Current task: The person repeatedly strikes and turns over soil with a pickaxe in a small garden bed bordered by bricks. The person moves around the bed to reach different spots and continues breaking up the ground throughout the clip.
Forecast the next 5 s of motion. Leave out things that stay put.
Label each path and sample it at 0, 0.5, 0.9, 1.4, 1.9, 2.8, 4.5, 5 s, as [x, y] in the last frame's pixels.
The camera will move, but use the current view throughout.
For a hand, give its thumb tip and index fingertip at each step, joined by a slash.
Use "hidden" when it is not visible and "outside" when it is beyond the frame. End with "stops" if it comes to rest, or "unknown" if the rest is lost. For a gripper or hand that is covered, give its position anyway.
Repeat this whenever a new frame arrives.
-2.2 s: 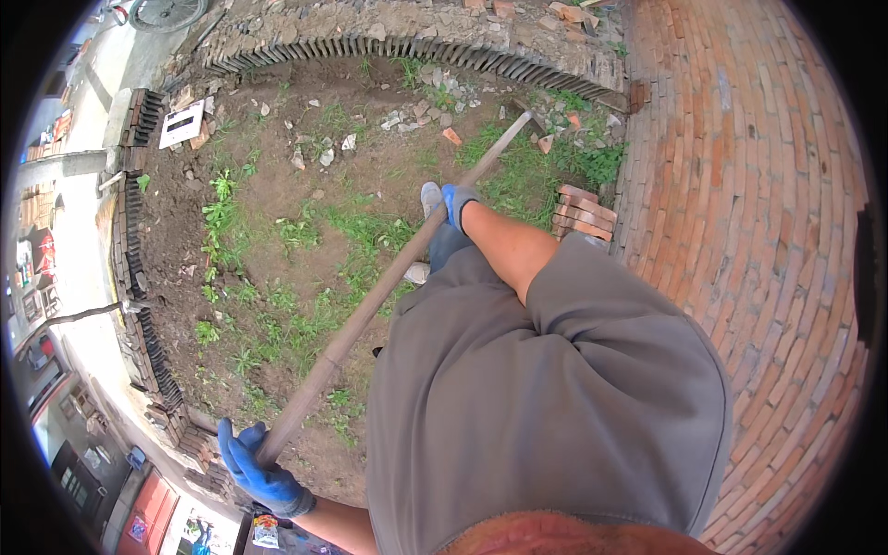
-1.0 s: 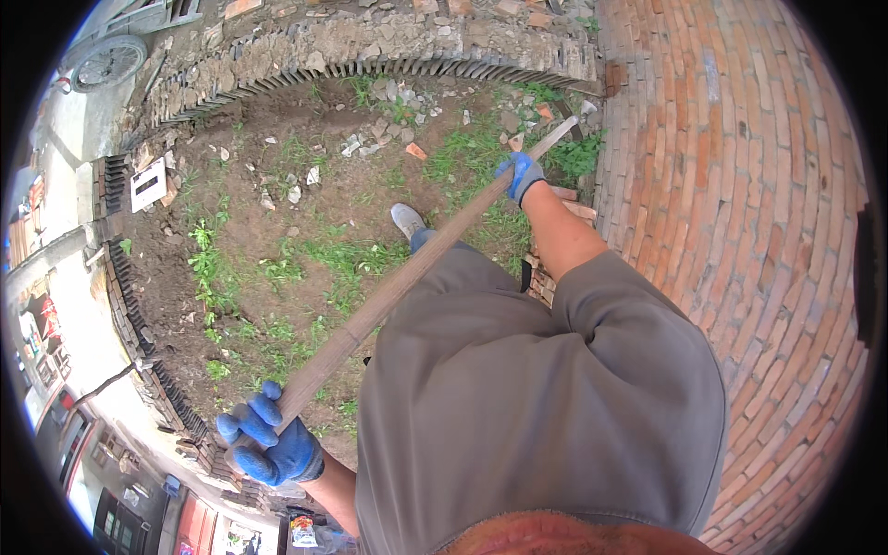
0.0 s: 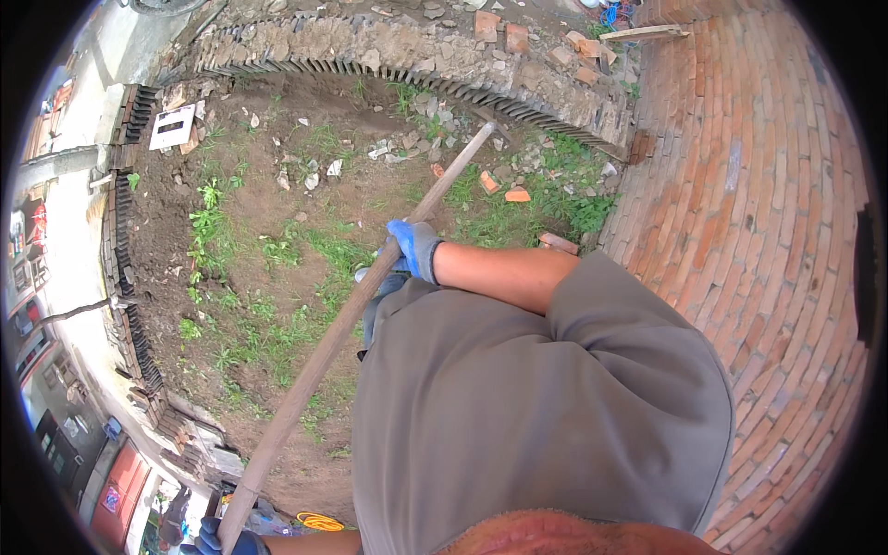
long wooden-handled shovel: [375, 277] [338, 286] [339, 308] [326, 324] [329, 335] [298, 319] [243, 269] [233, 124]
left hand: outside/[184, 549] outside outside outside outside unknown
right hand: [389, 225]/[390, 233] [358, 211]/[361, 219] [360, 232]/[364, 238] [337, 271]/[341, 282] [359, 264]/[364, 278] [350, 240]/[350, 252] [328, 215]/[327, 223] [318, 117]/[312, 125]

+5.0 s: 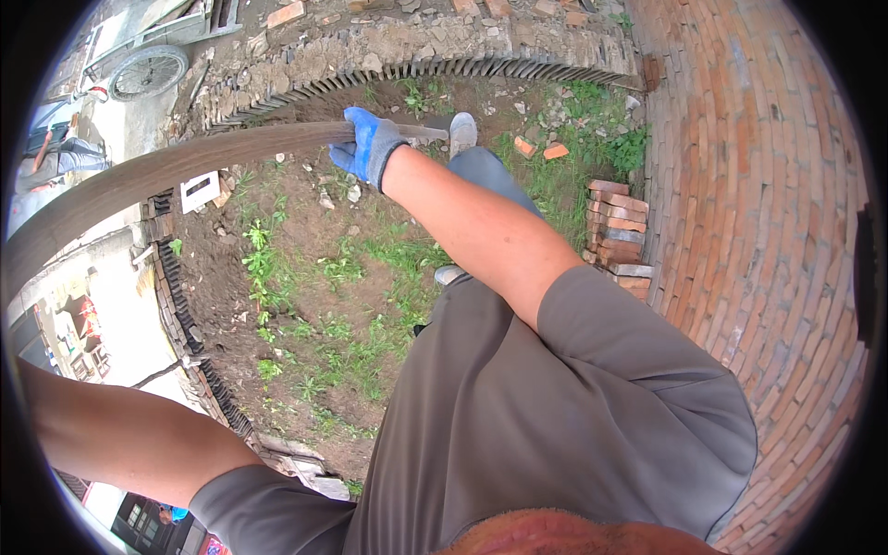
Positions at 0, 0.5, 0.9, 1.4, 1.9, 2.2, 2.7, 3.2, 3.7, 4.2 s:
long wooden-handled shovel: [264, 142] [274, 191] [366, 337] [264, 158] [267, 201] [349, 332] [295, 263] [277, 195] [325, 338] [333, 317]
right hand: [345, 112]/[342, 122] [343, 141]/[340, 149] [389, 228]/[392, 230] [364, 117]/[356, 127] [346, 141]/[342, 148] [379, 223]/[379, 229] [370, 162]/[368, 170] [344, 132]/[342, 140] [363, 230]/[366, 235] [355, 267]/[361, 266]

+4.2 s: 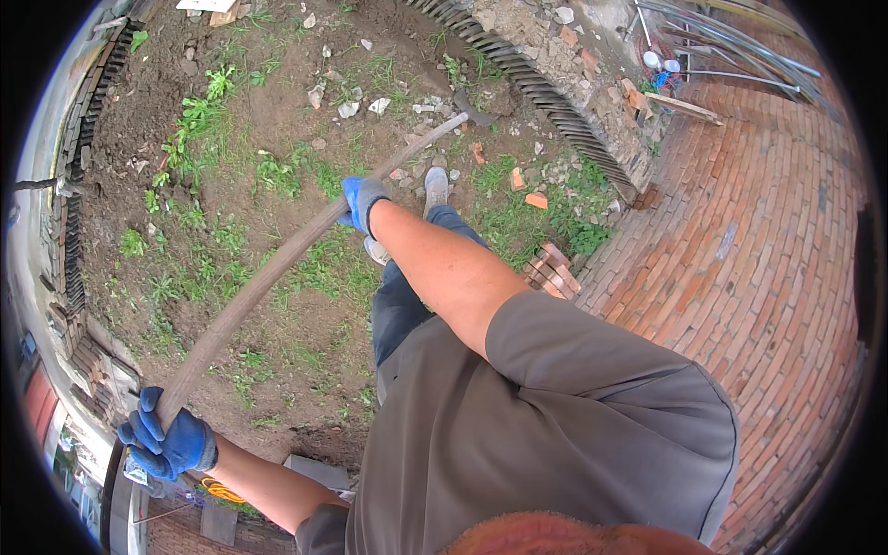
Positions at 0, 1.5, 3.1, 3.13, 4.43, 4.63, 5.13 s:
long wooden-handled shovel: [316, 229] [411, 262] [439, 342] [439, 351] [369, 454] [343, 460] [343, 482]
left hand: [137, 452]/[144, 450] [336, 493]/[331, 497] [458, 507]/[455, 509] [466, 504]/[463, 506] [561, 462]/[566, 461] [505, 443]/[515, 437] [430, 466]/[438, 458]
right hand: [348, 183]/[349, 187] [441, 202]/[444, 207] [424, 257]/[428, 260] [417, 257]/[423, 260] [335, 433]/[337, 434] [324, 453]/[324, 450] [332, 474]/[332, 472]

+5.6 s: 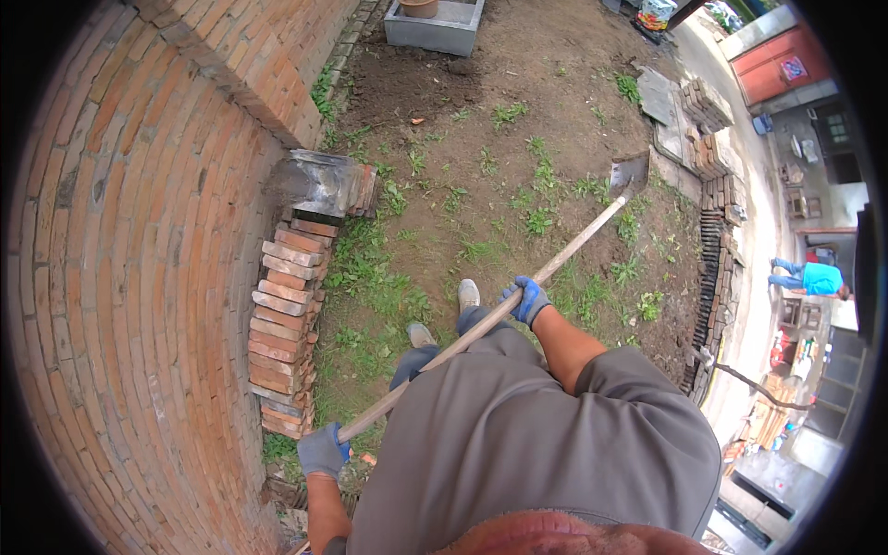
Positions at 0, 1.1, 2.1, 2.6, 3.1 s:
long wooden-handled shovel: [488, 321] [507, 470] [569, 522] [545, 516] [525, 541]
left hand: [343, 439]/[335, 435] [493, 377]/[515, 368] [701, 547]/[714, 550] [660, 504]/[674, 494] outside/[623, 549]
right hand: [518, 278]/[514, 282] [512, 469]/[510, 467] [525, 486]/[521, 481] [512, 503]/[508, 496] [501, 520]/[499, 516]

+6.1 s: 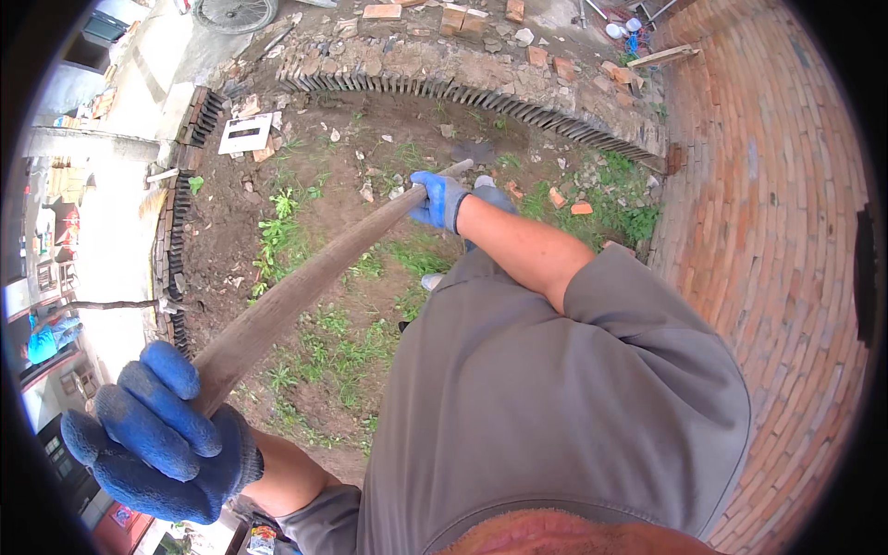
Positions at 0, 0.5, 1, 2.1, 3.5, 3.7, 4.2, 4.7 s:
long wooden-handled shovel: [354, 240] [332, 82] [335, 142] [385, 91] [402, 267] [389, 273] [359, 281] [398, 283]
right hand: [413, 174]/[412, 183] [412, 81]/[404, 89] [382, 113]/[378, 121] [417, 113]/[416, 121] [414, 226]/[416, 237] [403, 239]/[408, 244] [370, 256]/[380, 261] [421, 252]/[429, 256]

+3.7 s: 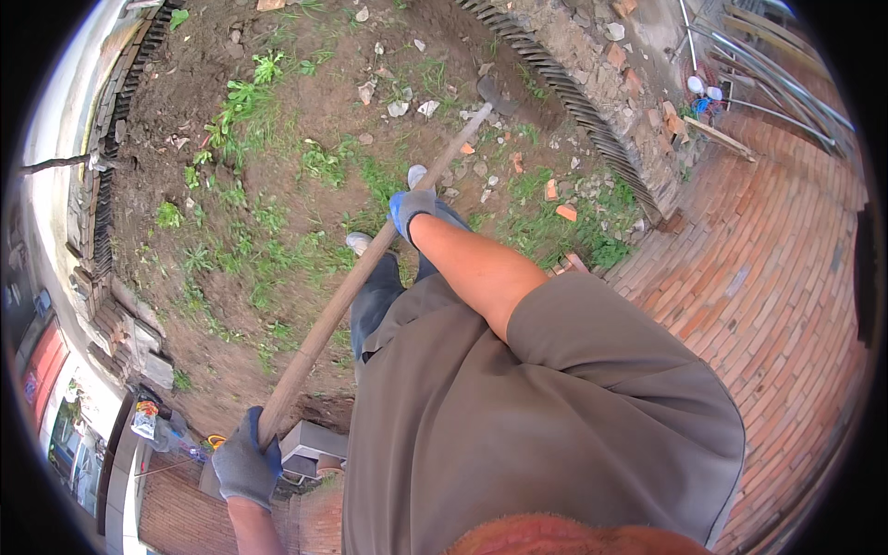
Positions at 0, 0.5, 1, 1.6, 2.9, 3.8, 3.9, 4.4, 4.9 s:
long wooden-handled shovel: [377, 247] [330, 226] [369, 231] [397, 220] [441, 286] [421, 383] [418, 384] [391, 416] [382, 448]
left hand: [268, 440]/[253, 411] [214, 374]/[210, 359] [259, 387]/[256, 381] [285, 405]/[279, 401] [401, 464]/[397, 459] [498, 456]/[498, 455] [511, 451]/[511, 450] [552, 417]/[554, 413] [520, 431]/[522, 422]
right hand: [399, 191]/[401, 197] [350, 191]/[358, 199] [411, 211]/[416, 216] [443, 208]/[449, 211] [429, 278]/[430, 281] [374, 319]/[379, 321] [372, 326]/[377, 327] [374, 404]/[375, 401] [380, 440]/[381, 437]

